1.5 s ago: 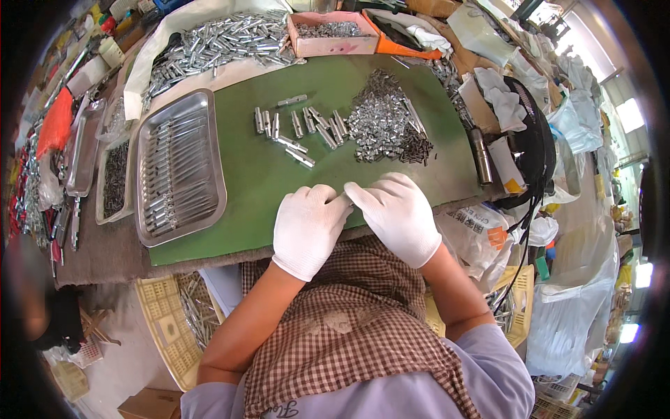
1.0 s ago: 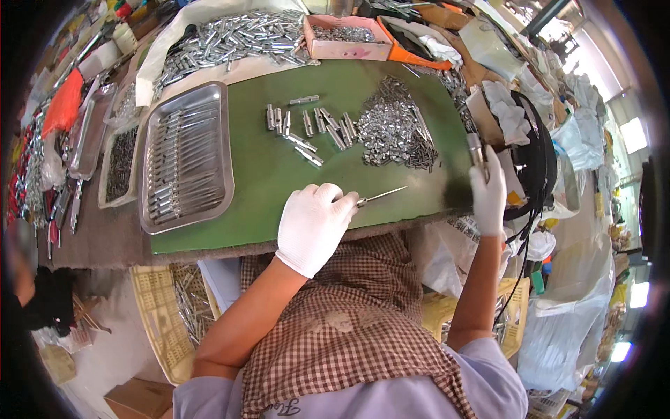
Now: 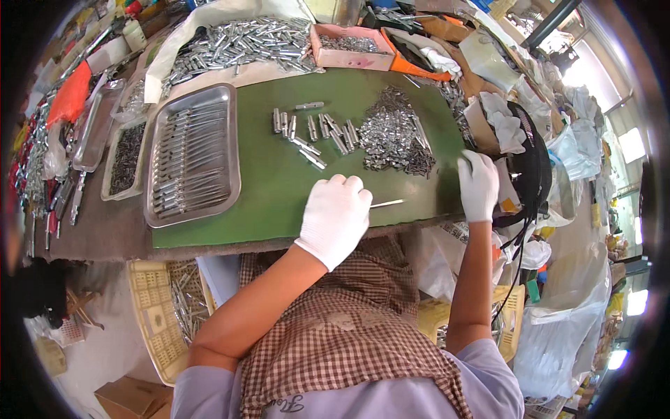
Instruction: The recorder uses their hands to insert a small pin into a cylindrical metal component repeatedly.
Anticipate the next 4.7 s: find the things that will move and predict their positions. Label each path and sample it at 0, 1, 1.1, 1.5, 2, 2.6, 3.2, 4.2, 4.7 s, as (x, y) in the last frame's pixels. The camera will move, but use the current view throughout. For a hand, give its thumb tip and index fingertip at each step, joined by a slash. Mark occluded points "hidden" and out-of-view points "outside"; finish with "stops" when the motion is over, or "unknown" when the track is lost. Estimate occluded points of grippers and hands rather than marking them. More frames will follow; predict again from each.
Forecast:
thick steel tapping bar: hidden (493, 180) (493, 180) (493, 180) (493, 180) (493, 180) (493, 180) (493, 180) (397, 208)
short metal cylinder: (313, 159) (313, 159) (322, 161) (356, 203) (362, 206) stops
thin metal rod: hidden hidden (391, 194) (373, 202) (378, 204) (388, 198) (371, 203) (384, 199) (378, 200)
left hand: (363, 211)/(358, 207) (265, 166)/(274, 160) (303, 163)/(313, 157) (355, 212)/(354, 201) stops
right hand: (461, 161)/(467, 151) (420, 185)/(416, 182) (390, 197)/(389, 195) (389, 207)/(384, 201) (387, 204)/(386, 201) (444, 174)/(445, 170) (373, 206)/(377, 199) (408, 191)/(407, 177) (400, 231)/(406, 190)

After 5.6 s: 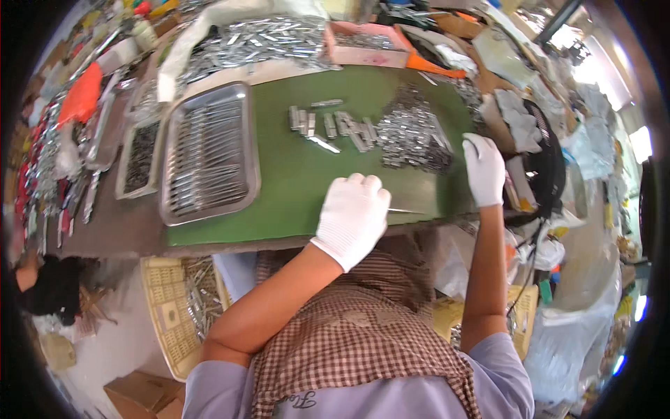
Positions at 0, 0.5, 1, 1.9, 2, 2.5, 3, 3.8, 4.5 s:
thick steel tapping bar: (511, 192) (511, 192) (511, 192) (511, 192) (511, 192) (511, 192) (511, 192) (511, 192) (506, 174)
short metal cylinder: (325, 144) (325, 144) (341, 149) (374, 206) (371, 207) (372, 206) (374, 206) stops
thin metal rod: hidden (449, 123) (400, 198) (397, 205) (392, 203) (403, 199) (405, 199) (396, 200) (404, 199)
left hand: (380, 212)/(376, 205) (196, 161)/(194, 158) (323, 148)/(331, 142) (364, 212)/(366, 204) (362, 212)/(364, 204) (361, 212)/(362, 204) (364, 211)/(366, 206) (364, 212)/(364, 206) (374, 211)/(374, 206)
right hand: (466, 144)/(467, 138) (454, 132)/(457, 131) (416, 204)/(411, 195) (407, 205)/(406, 200) (403, 205)/(402, 200) (463, 164)/(461, 157) (438, 160)/(435, 157) (409, 196)/(407, 186) (500, 181)/(508, 163)

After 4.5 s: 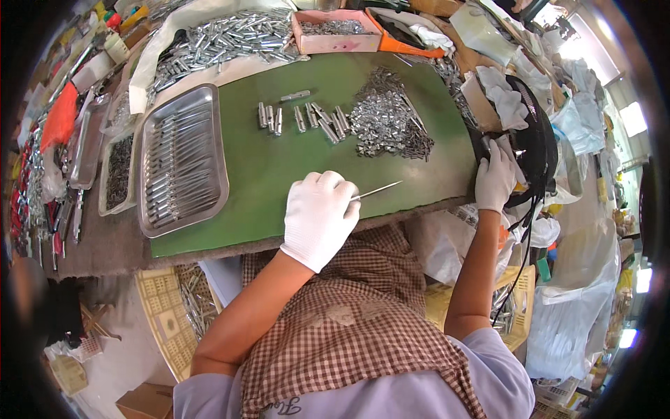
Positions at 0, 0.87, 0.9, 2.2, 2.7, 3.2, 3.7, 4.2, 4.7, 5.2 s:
thick steel tapping bar: (490, 153) (373, 211) (376, 210) hidden (495, 159) stops
short metal cylinder: (353, 198) (337, 197) (338, 197) hidden hidden hidden hidden hidden hidden hidden
short metal cylinder: (270, 118) (270, 118) (270, 118) (270, 118) (270, 118) (301, 139) (335, 163) (369, 189) (381, 193) (374, 196)
thin metal rod: (380, 189) (376, 185) (377, 183) (394, 199) hidden hidden hidden hidden hidden hidden
thin metal rod: hidden hidden hidden hidden (413, 99) (402, 135) (383, 192) (381, 195) (397, 195) (393, 191)
left hand: (350, 204)/(349, 199) (337, 201)/(334, 195) (337, 201)/(334, 195) (371, 206)/(365, 203) (169, 164)/(166, 156) (261, 133)/(264, 130) (289, 156)/(290, 149) (345, 196)/(351, 186) (368, 199)/(371, 191) (365, 206)/(366, 195)
right hand: (484, 160)/(492, 141) (389, 230)/(395, 188) (382, 237)/(385, 194) (465, 132)/(470, 121) (419, 107)/(425, 106) (400, 166)/(394, 159) (402, 195)/(399, 190) (401, 196)/(399, 192) (405, 196)/(404, 193) (409, 194)/(408, 189)

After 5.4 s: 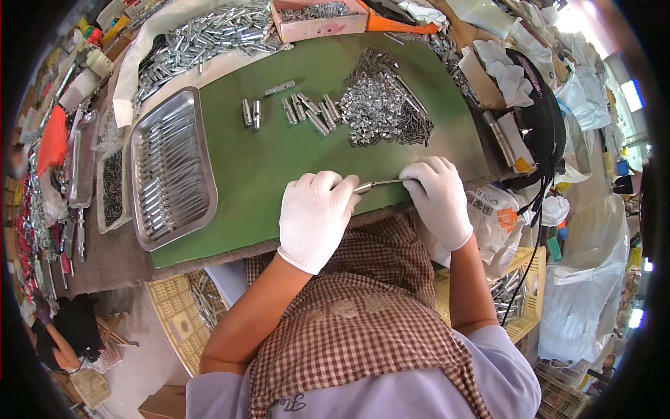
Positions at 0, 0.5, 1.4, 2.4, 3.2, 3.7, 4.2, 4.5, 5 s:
short metal cylinder: (247, 112) (247, 112) (247, 112) (247, 112) (247, 112) (247, 112) (262, 107) (271, 104) (352, 182)
thin metal rod: (392, 181) (384, 178) (392, 173) hidden (311, 152) hidden hidden hidden hidden
thin metal rod: hidden hidden hidden (411, 95) (411, 95) (411, 95) (411, 95) (406, 89) (399, 159)
left hand: (353, 197)/(353, 187) (353, 198)/(355, 188) (352, 199)/(353, 190) (352, 197)/(352, 189) (278, 171)/(273, 163) (157, 169)/(156, 168) (243, 125)/(240, 118) (249, 126)/(252, 120) (344, 187)/(347, 179)
right hand: (410, 181)/(407, 177) (402, 175)/(399, 171) (418, 149)/(419, 145) (387, 196)/(361, 179) (439, 167)/(430, 143) (434, 165)/(425, 143) (430, 146)/(428, 134) (415, 97)/(417, 94) (411, 161)/(406, 155)

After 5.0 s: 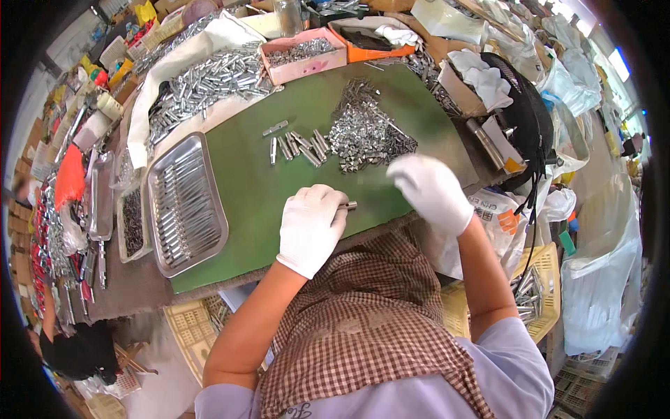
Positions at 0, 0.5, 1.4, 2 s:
thin metal rod: (383, 180) (376, 200) (382, 196) (361, 204)
right hand: (399, 180)/(394, 175) (395, 198)/(392, 196) (421, 162)/(419, 155) (369, 206)/(368, 201)

